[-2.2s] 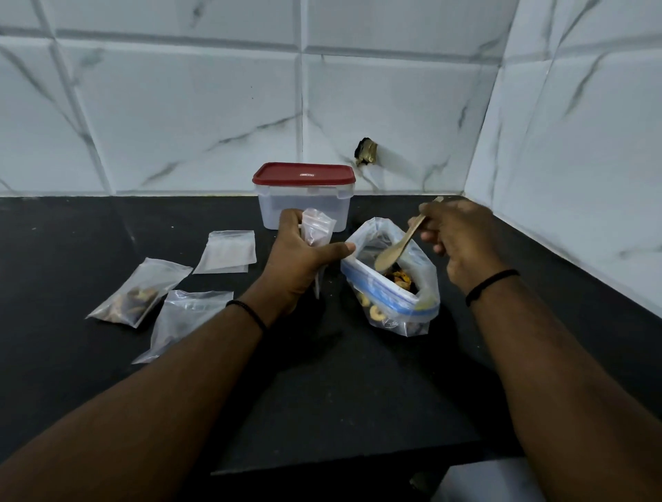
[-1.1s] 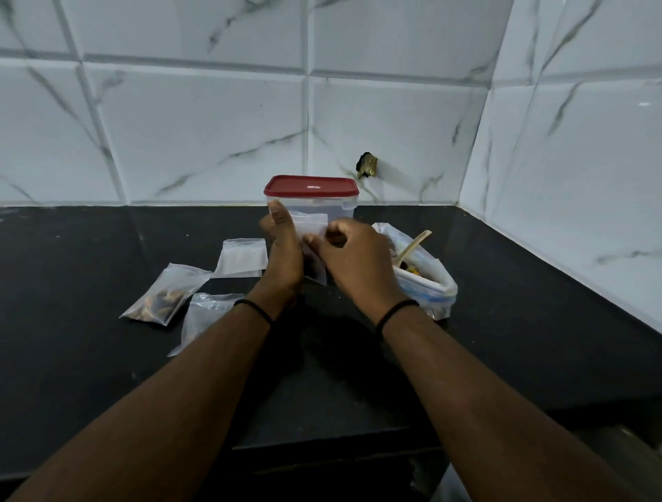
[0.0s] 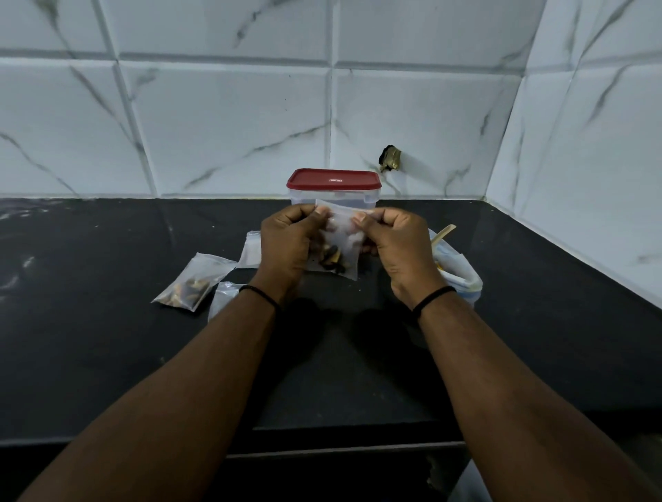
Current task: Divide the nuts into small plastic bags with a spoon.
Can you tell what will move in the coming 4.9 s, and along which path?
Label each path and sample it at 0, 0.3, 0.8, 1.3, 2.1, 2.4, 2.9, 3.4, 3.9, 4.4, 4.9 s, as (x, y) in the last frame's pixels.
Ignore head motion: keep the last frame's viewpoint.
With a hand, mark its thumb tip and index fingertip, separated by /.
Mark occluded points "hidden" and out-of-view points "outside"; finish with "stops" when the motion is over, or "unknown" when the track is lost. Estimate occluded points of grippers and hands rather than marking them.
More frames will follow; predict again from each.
small clear zip bag with nuts: (338, 240) (326, 261) (254, 309) (227, 308) stops
small clear zip bag: (251, 249) (251, 249) (251, 249) (251, 249) (312, 206) (322, 235) (322, 225) (340, 241) (343, 228) (331, 227) (327, 244)
left hand: (325, 214)/(331, 219) (307, 223)/(313, 239) (216, 292)/(218, 271) (259, 259)/(243, 253) (281, 189)/(293, 232) (308, 227)/(317, 235) (321, 225)/(323, 234) (323, 236)/(315, 249) (357, 267)/(336, 192) (346, 257)/(330, 208) (355, 267)/(336, 232)
right hand: (354, 217)/(354, 223) (347, 236)/(343, 243) (275, 282)/(274, 297) (290, 239)/(303, 262) (332, 226)/(342, 227) (330, 260)/(334, 259) (330, 234)/(335, 228) (362, 230)/(367, 237) (354, 230)/(354, 233) (331, 234)/(341, 239) (335, 237)/(336, 234)

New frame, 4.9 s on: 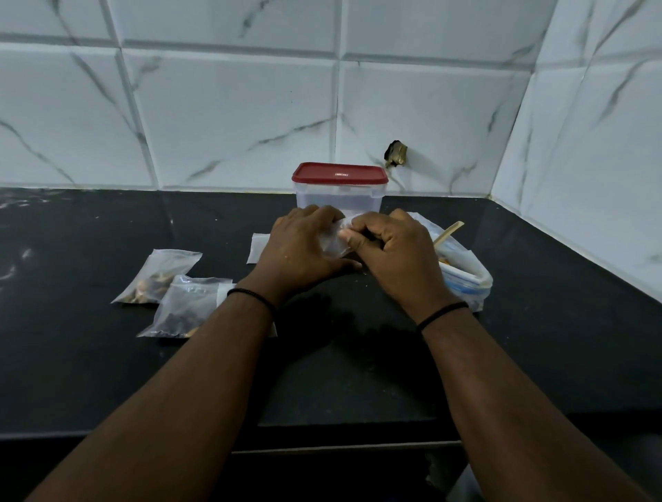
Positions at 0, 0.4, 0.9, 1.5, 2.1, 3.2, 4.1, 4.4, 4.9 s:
wooden spoon: (446, 234) (446, 234) (446, 234) (449, 216) (450, 229) (433, 208) (443, 228) (427, 235) (431, 240)
small clear zip bag: (336, 238) (341, 238) (375, 243) (420, 266) (413, 262) (386, 243) (393, 243) (391, 249) (388, 249)
left hand: (363, 261)/(344, 226) (363, 254)/(346, 230) (399, 266)/(374, 235) (431, 291)/(424, 244) (420, 284)/(414, 241) (406, 258)/(384, 239) (410, 268)/(392, 227) (402, 273)/(391, 231) (402, 271)/(390, 231)
right hand: (344, 230)/(345, 228) (346, 224)/(347, 225) (460, 202)/(472, 228) (449, 198)/(457, 202) (449, 203)/(457, 211) (450, 185)/(449, 196) (456, 201)/(455, 210) (426, 221)/(432, 231) (432, 225)/(438, 231)

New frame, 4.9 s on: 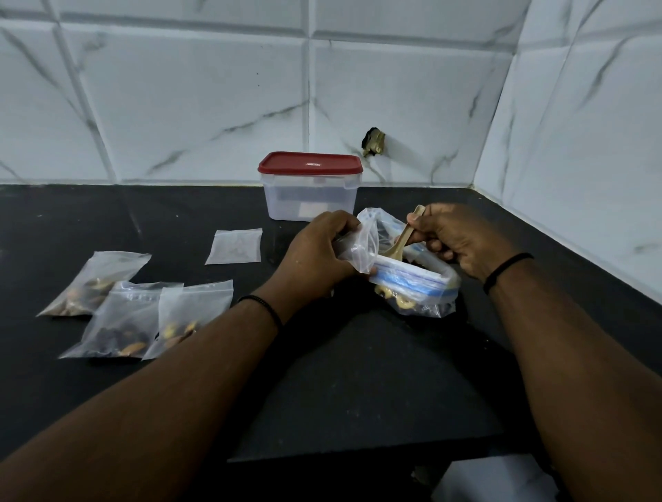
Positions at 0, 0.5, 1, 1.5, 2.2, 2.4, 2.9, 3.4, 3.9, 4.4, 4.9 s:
wooden spoon: (404, 235) (406, 238) (404, 194) (417, 179) (406, 244) (408, 243) (397, 254) (408, 248) (412, 218) (394, 203) (396, 177)
small clear zip bag: (358, 246) (356, 246) (354, 240) (358, 238) (357, 252) (358, 253) (359, 255) (355, 253) (345, 236) (350, 242) (350, 235)
left hand: (374, 269)/(361, 226) (374, 268)/(359, 225) (377, 259)/(358, 231) (380, 260)/(361, 226) (367, 272)/(365, 236) (364, 273)/(364, 236) (368, 273)/(365, 236) (363, 273)/(362, 235) (364, 255)/(349, 229) (372, 257)/(357, 232) (365, 251)/(354, 229)
right hand: (408, 218)/(414, 224) (412, 224)/(413, 230) (427, 172)/(427, 182) (443, 147)/(448, 156) (406, 226)/(415, 233) (407, 225)/(414, 232) (395, 239)/(401, 247) (412, 230)/(414, 238) (426, 204)/(430, 209) (414, 177)/(416, 191) (415, 147)/(422, 153)

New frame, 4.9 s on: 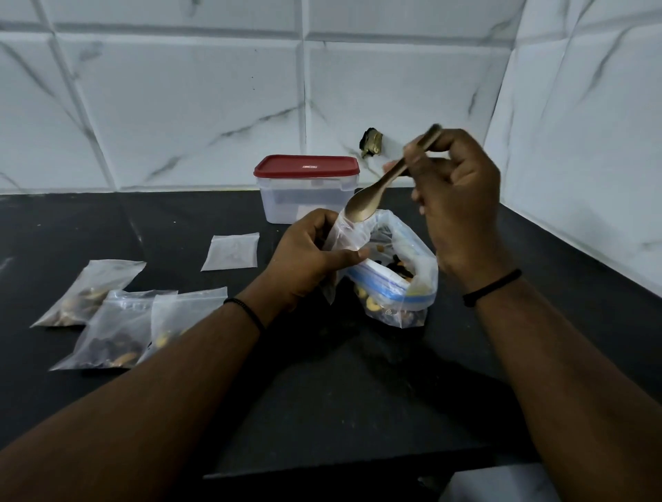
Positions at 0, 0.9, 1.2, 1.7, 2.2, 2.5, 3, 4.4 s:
wooden spoon: (388, 178) (403, 249) (402, 246) (393, 202) (407, 181) (392, 228) (388, 246) (394, 199)
right hand: (408, 147)/(415, 152) (405, 231)/(408, 238) (404, 228)/(408, 236) (415, 176)/(415, 188) (432, 159)/(433, 166) (400, 207)/(413, 206) (398, 230)/(399, 233) (417, 178)/(418, 181)

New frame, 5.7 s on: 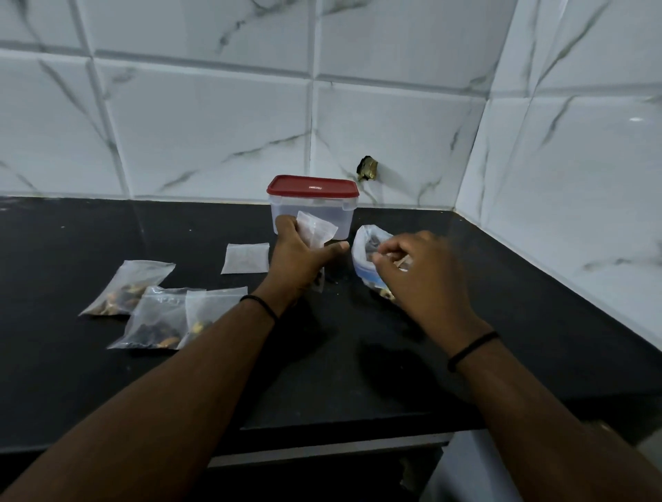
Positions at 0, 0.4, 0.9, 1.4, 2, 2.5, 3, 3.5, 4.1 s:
small clear zip bag with nuts: (211, 312) (211, 312) (211, 312) (211, 312) (238, 308) (182, 308) (121, 308) stops
small clear zip bag: (317, 234) (315, 234) (324, 265) (319, 265) (287, 307) (180, 327) (201, 305) stops
small clear zip bag: (246, 259) (246, 259) (246, 259) (246, 259) (246, 259) (246, 259) (246, 258) (256, 247) (306, 231)
clear zip bag with dark dried fruit and nuts: (155, 319) (155, 319) (155, 319) (155, 319) (136, 322) (50, 333) (71, 318) stops
left hand: (344, 242)/(306, 224) (325, 240)/(307, 214) (315, 233)/(317, 237) (311, 234)/(308, 239) (255, 302)/(237, 289) (161, 293)/(174, 286) (252, 290)/(241, 272) (238, 251)/(225, 260) (303, 231)/(308, 237)
right hand: (379, 259)/(381, 252) (331, 221)/(333, 229) (330, 233)/(336, 241) (328, 235)/(337, 242) (304, 269)/(304, 273) (217, 282)/(228, 288) (258, 245)/(265, 236) (275, 241)/(280, 241) (309, 230)/(314, 229)

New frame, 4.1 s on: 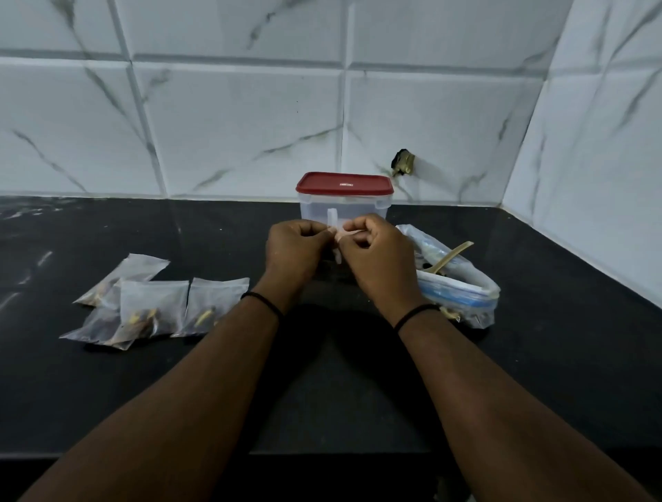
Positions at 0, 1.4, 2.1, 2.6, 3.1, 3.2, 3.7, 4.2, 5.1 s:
wooden spoon: (448, 259) (448, 259) (448, 259) (448, 259) (447, 246) (447, 241) (436, 251) (442, 251) (438, 226)
small clear zip bag: (334, 233) (334, 234) (346, 245) (417, 265) (414, 268) (403, 259) (406, 269) (380, 242) (391, 252)
left hand: (331, 233)/(336, 239) (350, 254)/(337, 219) (367, 260)/(348, 238) (438, 287)/(419, 239) (428, 290)/(419, 249) (417, 282)/(407, 245) (411, 286)/(411, 249) (401, 265)/(385, 237) (416, 267)/(387, 249)
right hand: (337, 232)/(344, 231) (326, 237)/(336, 247) (351, 213)/(348, 241) (454, 235)/(484, 259) (445, 229)/(458, 238) (453, 220)/(463, 225) (436, 241)/(438, 245) (459, 234)/(460, 239) (462, 210)/(464, 214)

